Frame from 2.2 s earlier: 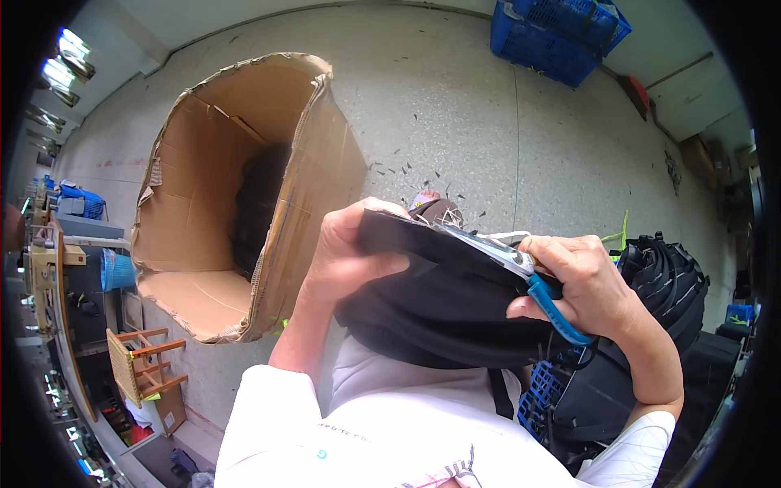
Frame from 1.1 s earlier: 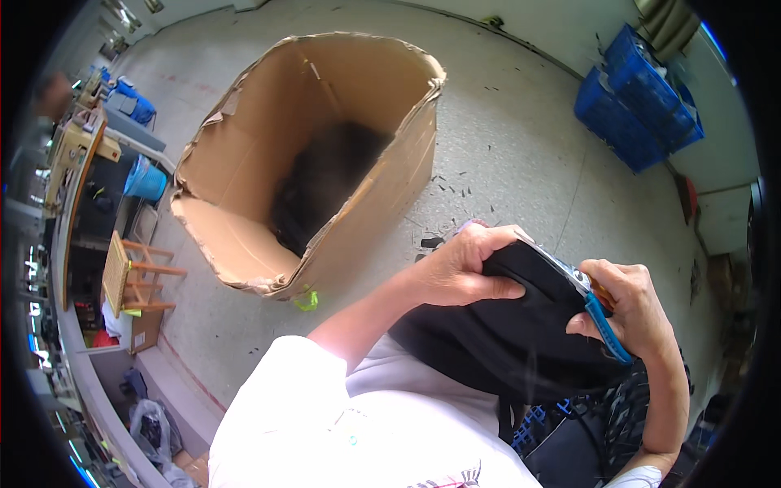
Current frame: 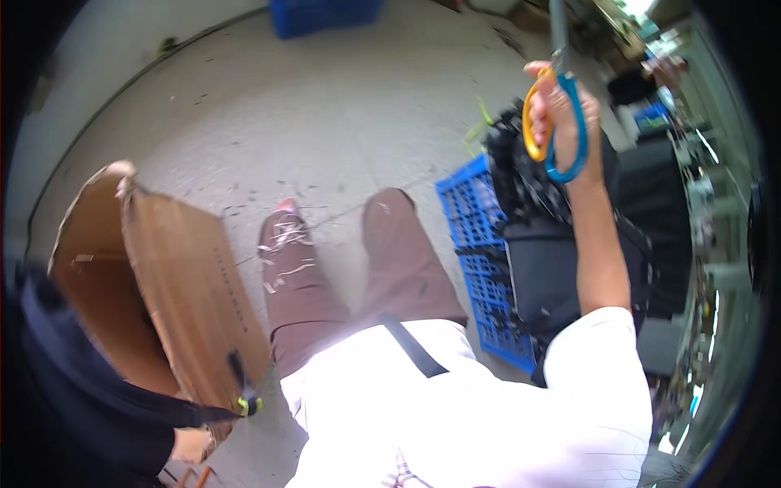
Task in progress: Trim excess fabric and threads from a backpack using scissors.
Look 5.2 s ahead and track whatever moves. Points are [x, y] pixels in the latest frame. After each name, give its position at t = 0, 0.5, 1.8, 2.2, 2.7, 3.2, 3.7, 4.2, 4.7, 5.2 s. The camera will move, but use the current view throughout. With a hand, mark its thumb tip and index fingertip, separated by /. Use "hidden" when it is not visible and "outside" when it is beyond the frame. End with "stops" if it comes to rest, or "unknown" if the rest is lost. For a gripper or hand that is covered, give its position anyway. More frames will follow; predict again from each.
scissors with blue and yellow handles: [558, 67] [614, 286] hidden [385, 0] [388, 191] [404, 187] [471, 221] [454, 223] [433, 230] [414, 230]
black backpack: [555, 281] [555, 281] [612, 182] [370, 231] [266, 215] [308, 240] [309, 242] [297, 262] [292, 270] [293, 276]
left hand: [108, 455]/[104, 445] [154, 318]/[126, 317] [463, 96]/outside [256, 190]/[252, 149] [169, 245]/[158, 239] [162, 110]/[140, 90] [172, 148]/[178, 133] [165, 183]/[169, 159] [151, 197]/[150, 178] [151, 208]/[147, 197]
right hand: [542, 87]/[528, 84] [607, 268]/[608, 272] [683, 167]/[672, 147] [381, 37]/[373, 50] [368, 238]/[358, 184] [398, 246]/[367, 197] [462, 262]/[444, 225] [460, 287]/[441, 216] [438, 283]/[435, 230] [421, 295]/[413, 223]

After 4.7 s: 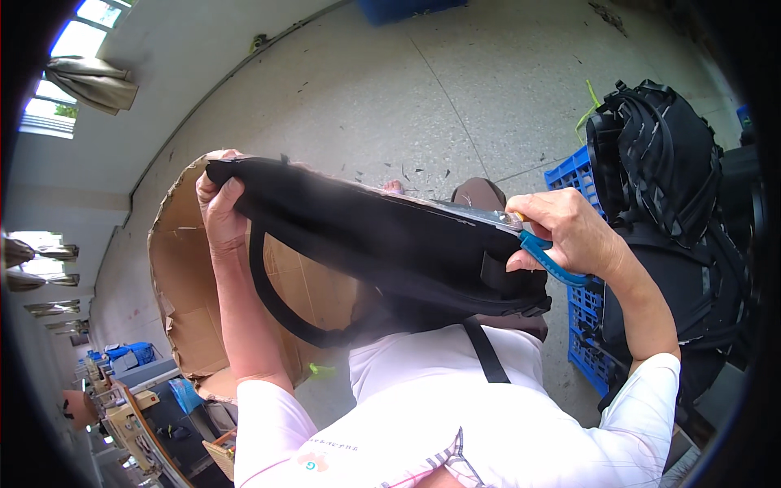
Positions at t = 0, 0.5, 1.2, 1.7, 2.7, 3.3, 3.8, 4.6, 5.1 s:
scissors with blue and yellow handles: [511, 223] [488, 222] [453, 216] [429, 214] [399, 197] [393, 202] [426, 183] [439, 196] [405, 165]
black backpack: [384, 250] [379, 257] [371, 258] [362, 255] [347, 250] [347, 249] [360, 238] [372, 244] [370, 255]
left hand: [238, 181]/[238, 165] [239, 189]/[236, 181] [246, 195]/[244, 189] [251, 201]/[247, 196] [257, 213]/[254, 205] [261, 218]/[261, 211] [292, 178]/[289, 175] [287, 182]/[296, 174] [313, 190]/[310, 178]
right hand: [507, 281]/[516, 223] [486, 291]/[491, 214] [448, 274]/[468, 208] [429, 270]/[445, 208] [397, 247]/[416, 187] [389, 253]/[404, 195] [415, 248]/[432, 179] [423, 241]/[447, 197] [403, 227]/[415, 153]

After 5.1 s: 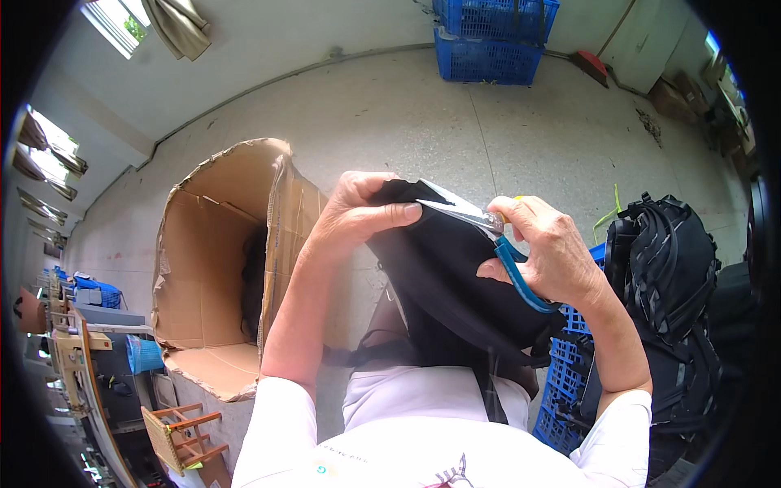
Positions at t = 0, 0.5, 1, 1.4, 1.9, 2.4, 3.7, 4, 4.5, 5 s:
scissors with blue and yellow handles: [492, 223] [496, 227] [518, 216] [529, 213] [534, 202] [616, 150] [578, 257] [578, 266] [572, 279] [565, 277]
black backpack: [449, 287] [441, 289] [449, 285] [459, 282] [470, 282] [475, 224] [459, 302] [457, 311] [455, 325] [455, 324]
left hand: [421, 217]/[416, 205] [434, 213]/[429, 206] [470, 224]/[458, 202] [486, 229]/[468, 169] [492, 219]/[473, 148] [392, 197]/[405, 190] [435, 277]/[450, 258] [439, 290]/[459, 264] [441, 305]/[466, 270] [445, 308]/[467, 275]
right hand: [477, 272]/[499, 216] [484, 267]/[502, 215] [506, 258]/[525, 214] [522, 261]/[535, 211] [514, 242]/[512, 189] [579, 190]/[568, 134] [569, 308]/[584, 247] [568, 311]/[583, 256] [565, 319]/[578, 269] [561, 308]/[572, 269]

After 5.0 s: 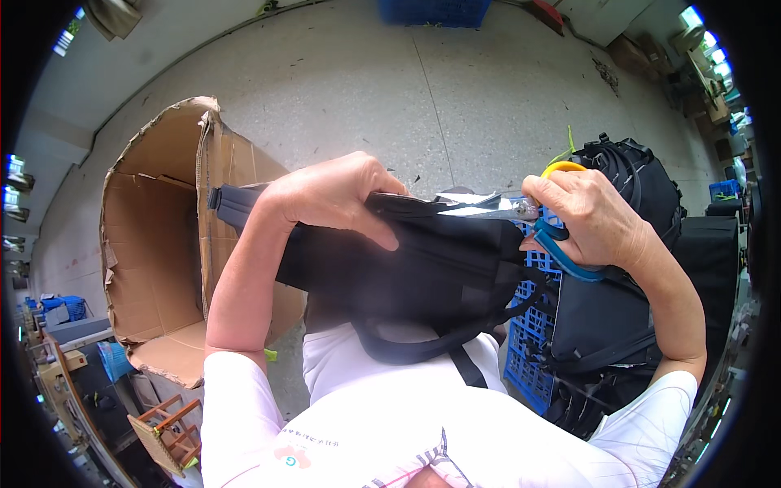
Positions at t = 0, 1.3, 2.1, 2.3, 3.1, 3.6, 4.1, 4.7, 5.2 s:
scissors with blue and yellow handles: [525, 209] [513, 197] [507, 192] [511, 183] [479, 191] [462, 188] [443, 181] [437, 186] [424, 188]
black backpack: [403, 268] [403, 263] [380, 249] [385, 248] [381, 252] [376, 254] [367, 257] [362, 259] [357, 257]
left hand: [388, 251]/[410, 212] [406, 243]/[414, 216] [276, 200]/[270, 180] [276, 201]/[269, 177] [271, 210]/[265, 185] [269, 217]/[262, 192] [263, 224]/[259, 195] stops
right hand: [523, 243]/[533, 200] [511, 237]/[521, 185] [491, 239]/[492, 197] [505, 256]/[511, 176] [481, 235]/[494, 180] [461, 230]/[473, 177] [450, 229]/[451, 170] [439, 234]/[446, 176] [422, 230]/[436, 181]

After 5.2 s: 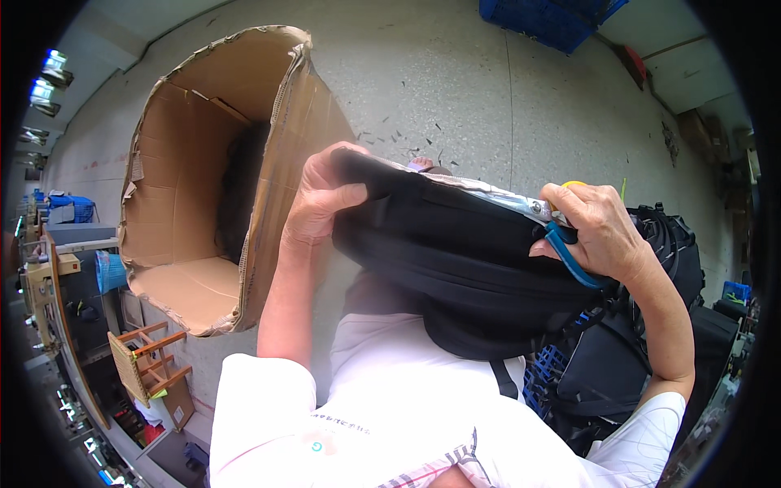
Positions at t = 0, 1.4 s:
scissors with blue and yellow handles: [541, 212] [507, 205]
right hand: [527, 253]/[551, 209] [496, 250]/[518, 203]

